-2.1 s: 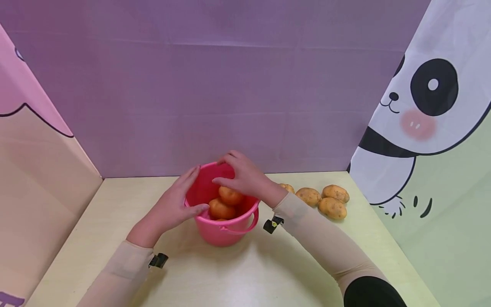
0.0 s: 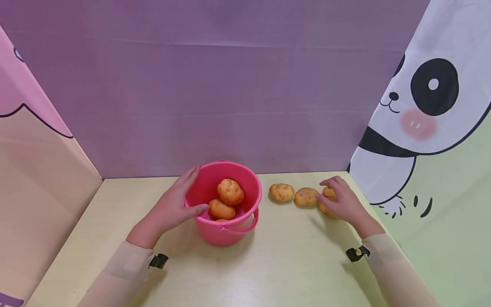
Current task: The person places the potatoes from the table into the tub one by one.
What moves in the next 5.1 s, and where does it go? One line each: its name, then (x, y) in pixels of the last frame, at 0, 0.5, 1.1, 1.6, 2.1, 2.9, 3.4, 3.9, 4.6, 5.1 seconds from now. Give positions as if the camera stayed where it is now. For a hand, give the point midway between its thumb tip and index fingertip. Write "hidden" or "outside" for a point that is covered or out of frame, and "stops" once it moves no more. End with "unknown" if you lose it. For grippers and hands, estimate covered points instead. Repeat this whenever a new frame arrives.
yellow-brown potato: (328, 209) (328, 209) (328, 209) (330, 207) (328, 208) (326, 202) (320, 198) (308, 190) (288, 181) (274, 177)
right hand: (309, 190) (314, 196) (315, 202) (314, 204) (313, 206) (309, 200) (303, 195) (290, 189) (270, 182) (257, 179)

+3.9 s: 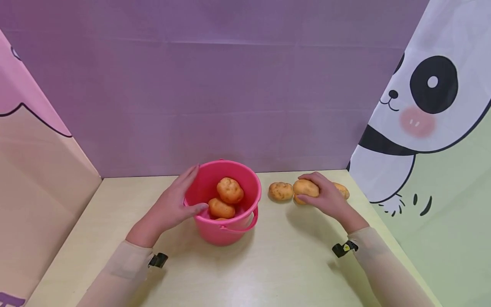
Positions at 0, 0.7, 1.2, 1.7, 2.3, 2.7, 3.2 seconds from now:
yellow-brown potato: (306, 188) (286, 180) (273, 176) (258, 175) (242, 177) (230, 176) (217, 178)
right hand: (289, 188) (269, 181) (257, 178) (242, 177) (226, 180) (215, 179) (202, 181)

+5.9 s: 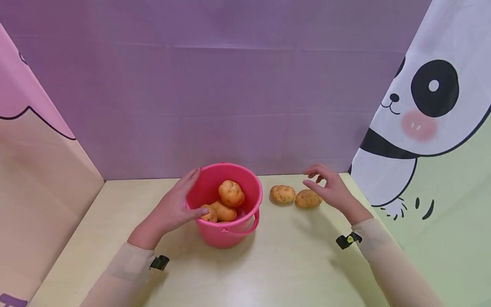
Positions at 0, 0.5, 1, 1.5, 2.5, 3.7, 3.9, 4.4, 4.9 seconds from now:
yellow-brown potato: (336, 194) (336, 194) (336, 194) (336, 194) (335, 193) (336, 189) (334, 188) (329, 185) (319, 181)
right hand: (295, 179) (311, 182) (320, 185) (323, 186) (320, 189) (321, 187) (319, 186) (314, 183) (305, 180)

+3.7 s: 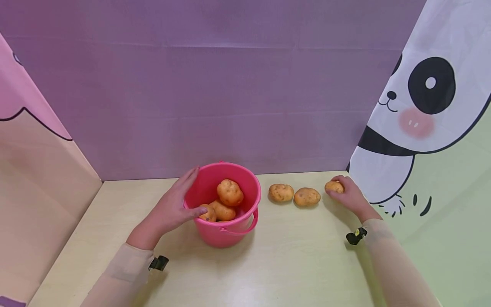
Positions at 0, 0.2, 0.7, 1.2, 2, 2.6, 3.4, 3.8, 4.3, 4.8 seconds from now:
yellow-brown potato: (335, 188) (332, 186) (327, 183) (318, 180) (301, 175) (284, 172) (260, 168) (245, 173) (231, 181) (222, 183)
right hand: (319, 186) (318, 184) (313, 181) (304, 178) (286, 175) (270, 172) (245, 169) (230, 174) (216, 182) (208, 185)

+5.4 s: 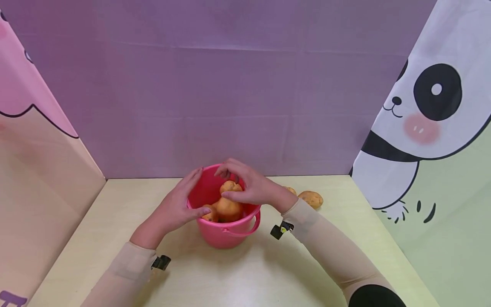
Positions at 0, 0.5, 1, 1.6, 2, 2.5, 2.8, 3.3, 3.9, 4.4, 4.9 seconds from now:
right hand: (214, 186) (222, 186) (240, 182) (270, 184) (282, 186) (291, 191) (293, 193) (295, 194) (296, 195) stops

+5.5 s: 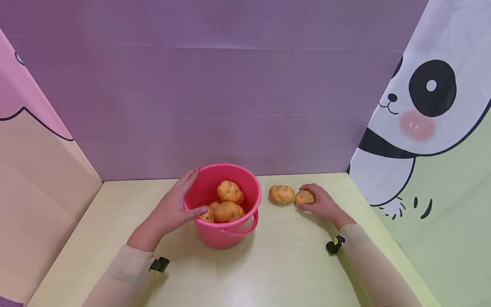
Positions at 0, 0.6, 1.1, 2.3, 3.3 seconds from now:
yellow-brown potato: (305, 198) (307, 193) (305, 191) (285, 181) (263, 175)
right hand: (290, 197) (292, 191) (289, 189) (270, 180) (249, 174)

